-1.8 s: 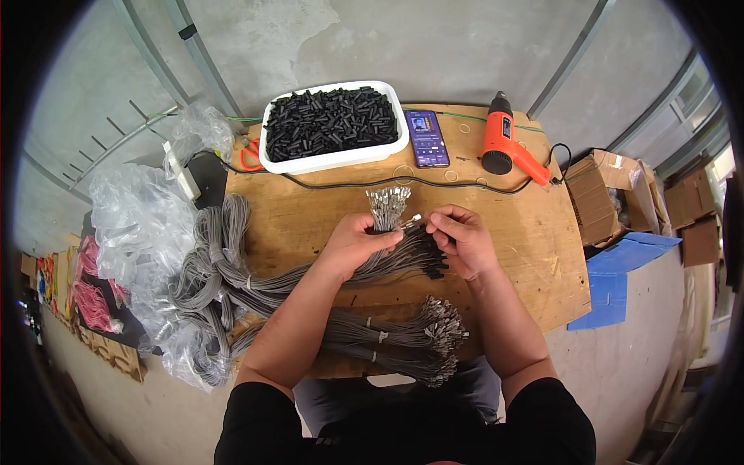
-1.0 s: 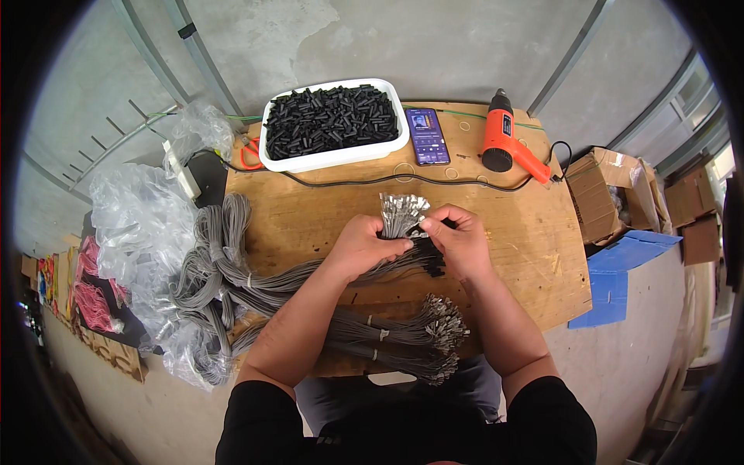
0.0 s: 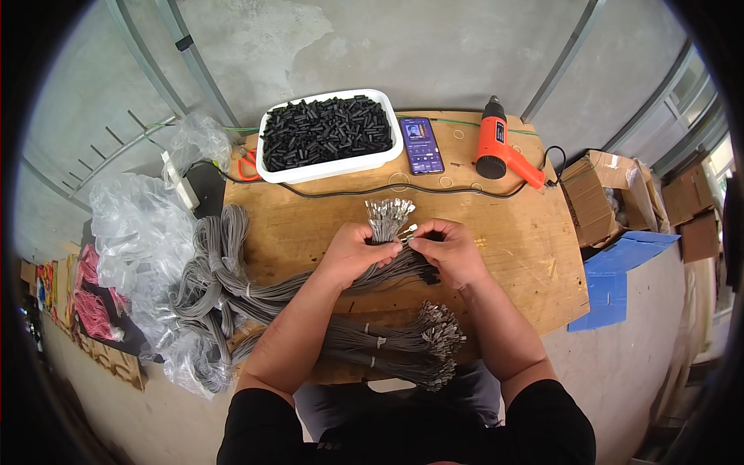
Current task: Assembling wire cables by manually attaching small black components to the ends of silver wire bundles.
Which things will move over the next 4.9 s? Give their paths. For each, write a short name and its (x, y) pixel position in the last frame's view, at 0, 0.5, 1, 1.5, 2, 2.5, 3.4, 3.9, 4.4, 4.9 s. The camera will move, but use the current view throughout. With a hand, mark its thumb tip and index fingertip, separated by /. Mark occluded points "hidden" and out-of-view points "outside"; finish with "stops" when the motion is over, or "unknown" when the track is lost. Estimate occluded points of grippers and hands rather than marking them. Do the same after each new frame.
grey wire bundle with silver terminals: (387, 224) (374, 214) (375, 214) (377, 216) (379, 216) (381, 217) (383, 220) stops
handful of small black sleeves: (434, 236) (442, 239) (444, 241) (439, 232) (436, 233) (439, 232) (436, 244) (433, 251) (433, 253) (438, 232)
left hand: (398, 246)/(396, 247) (389, 233)/(387, 235) (390, 234)/(388, 237) (392, 236)/(390, 238) (392, 239)/(392, 239) (394, 239)/(393, 241) (395, 240)/(392, 246) (396, 246)/(395, 247) stops
right hand: (413, 243)/(415, 237) (434, 221)/(424, 211) (437, 219)/(424, 215) (422, 231)/(417, 220) (417, 235)/(416, 226) (418, 234)/(417, 225) (426, 225)/(420, 226) (421, 229)/(415, 233) (417, 231)/(415, 234) (421, 229)/(419, 225)

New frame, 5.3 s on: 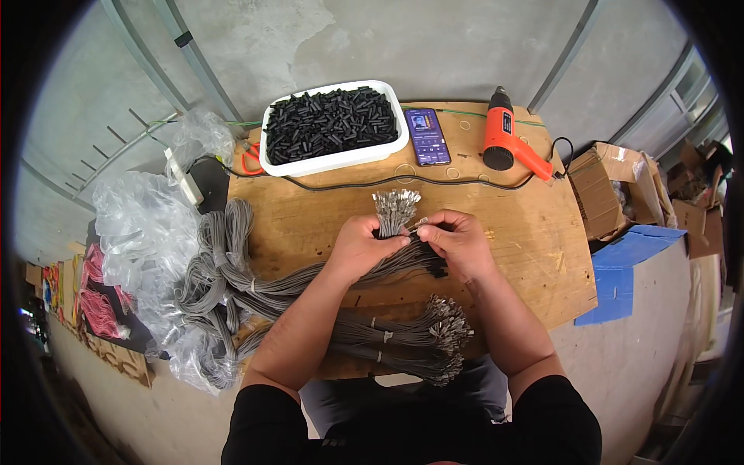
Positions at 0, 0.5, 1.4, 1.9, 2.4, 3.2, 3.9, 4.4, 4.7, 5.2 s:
grey wire bundle with silver terminals: (394, 216) (393, 216) (380, 207) (381, 208) (383, 208) (386, 211) stops
left hand: (405, 242)/(403, 236) (405, 239)/(404, 237) (398, 225)/(397, 225) (398, 230)/(396, 228) stops
right hand: (423, 226)/(423, 223) (419, 232)/(420, 232) (441, 214)/(433, 205) (439, 214)/(429, 209) (426, 225)/(423, 216) (427, 224)/(424, 212) (427, 225)/(423, 219) (437, 214)/(428, 216) (431, 219)/(422, 221) (430, 220)/(422, 224)

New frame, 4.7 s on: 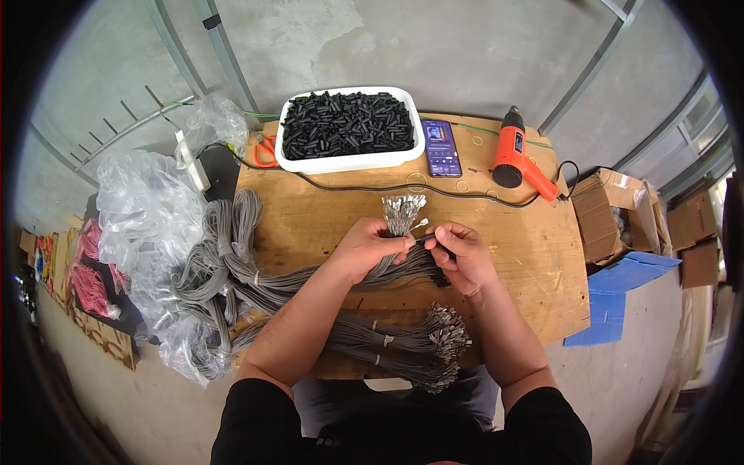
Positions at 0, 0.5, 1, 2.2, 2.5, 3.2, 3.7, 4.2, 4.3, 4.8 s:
handful of small black sleeves: (449, 251) (448, 251) (455, 247) (452, 244) (451, 241) (471, 238) (463, 244) (456, 236) stops
right hand: (441, 228)/(432, 230) (440, 229)/(431, 232) (448, 224)/(440, 226) (428, 241)/(429, 238) (431, 237)/(428, 235) (466, 217)/(465, 210) (453, 222)/(450, 216) (435, 234)/(434, 225) stops

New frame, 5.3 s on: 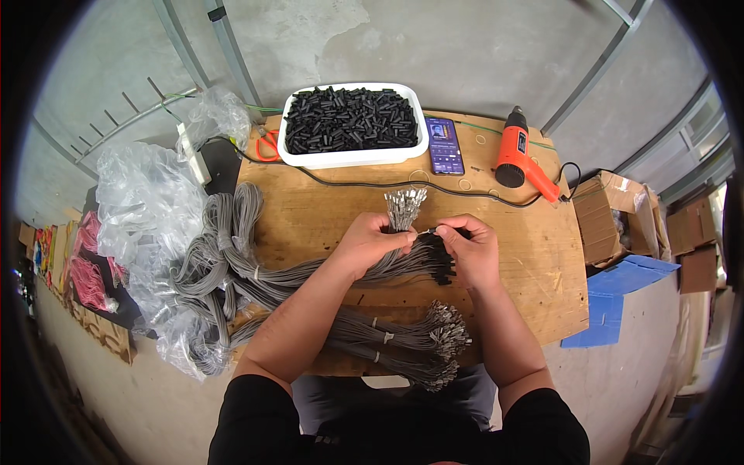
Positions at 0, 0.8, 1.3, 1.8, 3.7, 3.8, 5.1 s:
handful of small black sleeves: (462, 234) (452, 249) (451, 250) (461, 242) (475, 232) (476, 234) (460, 232)
right hand: (439, 229)/(439, 223) (444, 224)/(436, 227) (442, 226)/(435, 229) (454, 219)/(450, 218) (475, 217)/(470, 209) (474, 217)/(470, 209) (442, 230)/(439, 222)

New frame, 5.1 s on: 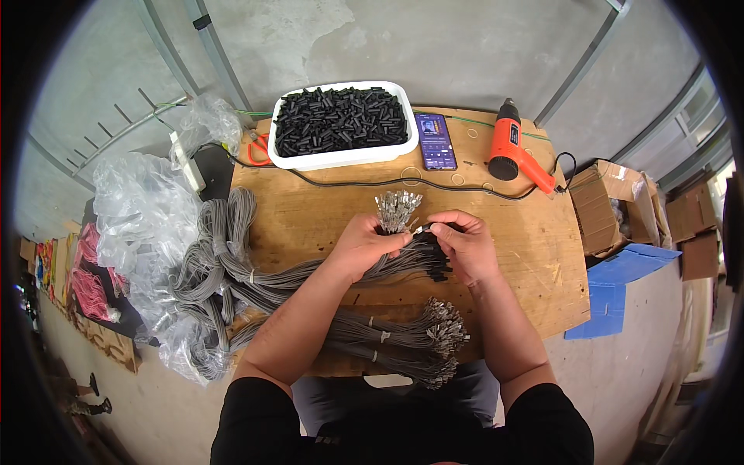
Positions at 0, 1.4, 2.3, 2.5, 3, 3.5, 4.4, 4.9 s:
handful of small black sleeves: (453, 228) (448, 245) (447, 245) (457, 241) (455, 229) stops
right hand: (435, 226)/(432, 218) (440, 219)/(434, 225) (438, 221)/(432, 227) (447, 215)/(440, 218) (435, 225)/(432, 220) (430, 229)/(429, 228) (436, 226)/(431, 217) (436, 227)/(431, 217)

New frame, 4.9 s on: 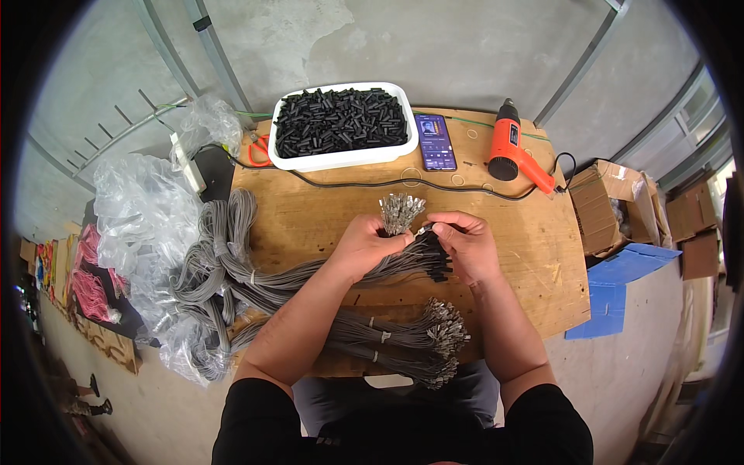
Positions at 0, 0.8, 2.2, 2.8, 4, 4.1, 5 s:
right hand: (436, 228)/(431, 218) (437, 225)/(434, 220) (433, 233)/(434, 223) (434, 232)/(431, 231) (451, 213)/(445, 203) (448, 217)/(441, 209) (435, 227)/(435, 220)

